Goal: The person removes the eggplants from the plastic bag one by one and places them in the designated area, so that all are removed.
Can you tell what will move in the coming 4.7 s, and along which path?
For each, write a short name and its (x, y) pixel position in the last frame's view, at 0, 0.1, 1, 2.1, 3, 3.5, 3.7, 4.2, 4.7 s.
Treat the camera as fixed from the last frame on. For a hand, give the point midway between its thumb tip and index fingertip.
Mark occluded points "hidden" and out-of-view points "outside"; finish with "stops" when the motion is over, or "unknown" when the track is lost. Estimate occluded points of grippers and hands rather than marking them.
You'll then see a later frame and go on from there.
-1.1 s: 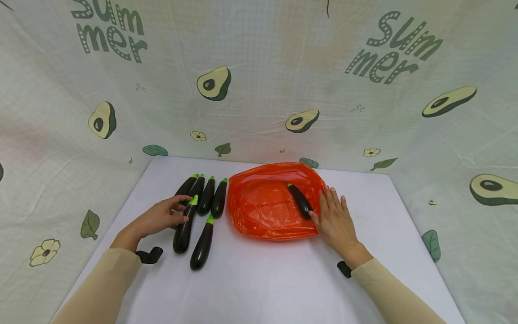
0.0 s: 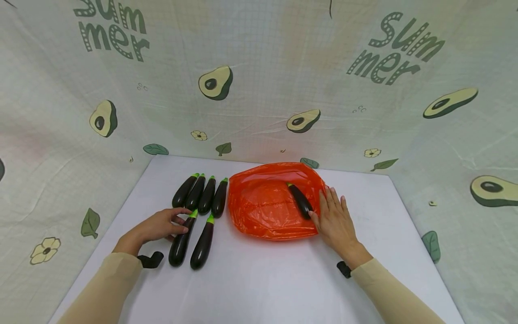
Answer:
left hand: (188, 226) (187, 226) (187, 224) (189, 210) (250, 197) (281, 191) (287, 189) (295, 189) (303, 192)

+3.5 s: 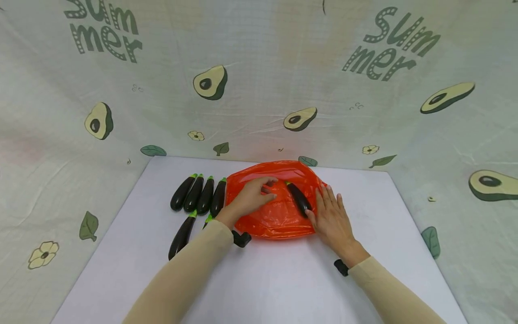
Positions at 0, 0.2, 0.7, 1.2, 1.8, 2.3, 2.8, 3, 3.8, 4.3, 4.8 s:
dark purple eggplant with green stem: (299, 199) (299, 199) (299, 199) (297, 198) (297, 197) (290, 199) (280, 198) (278, 197) (272, 194) (271, 193) (268, 191)
left hand: (279, 190) (285, 187) (293, 187) (301, 190) (306, 197) (300, 200) (286, 196) (285, 194) (278, 182) (273, 182) (271, 181)

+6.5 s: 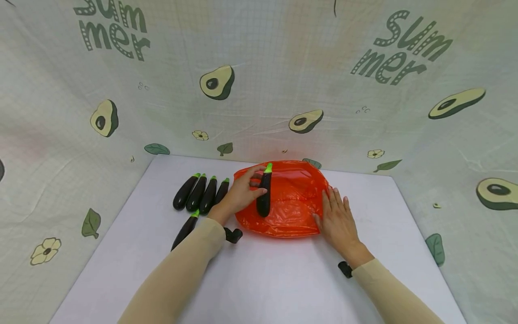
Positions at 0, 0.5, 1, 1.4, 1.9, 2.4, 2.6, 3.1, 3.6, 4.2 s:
dark purple eggplant with green stem: (264, 192) (257, 191) (241, 192) (227, 193) (199, 198) (173, 212) (167, 215) (165, 236) (166, 237) (170, 234)
left hand: (268, 180) (259, 178) (245, 179) (229, 181) (199, 186) (175, 198) (171, 202) (171, 223) stops

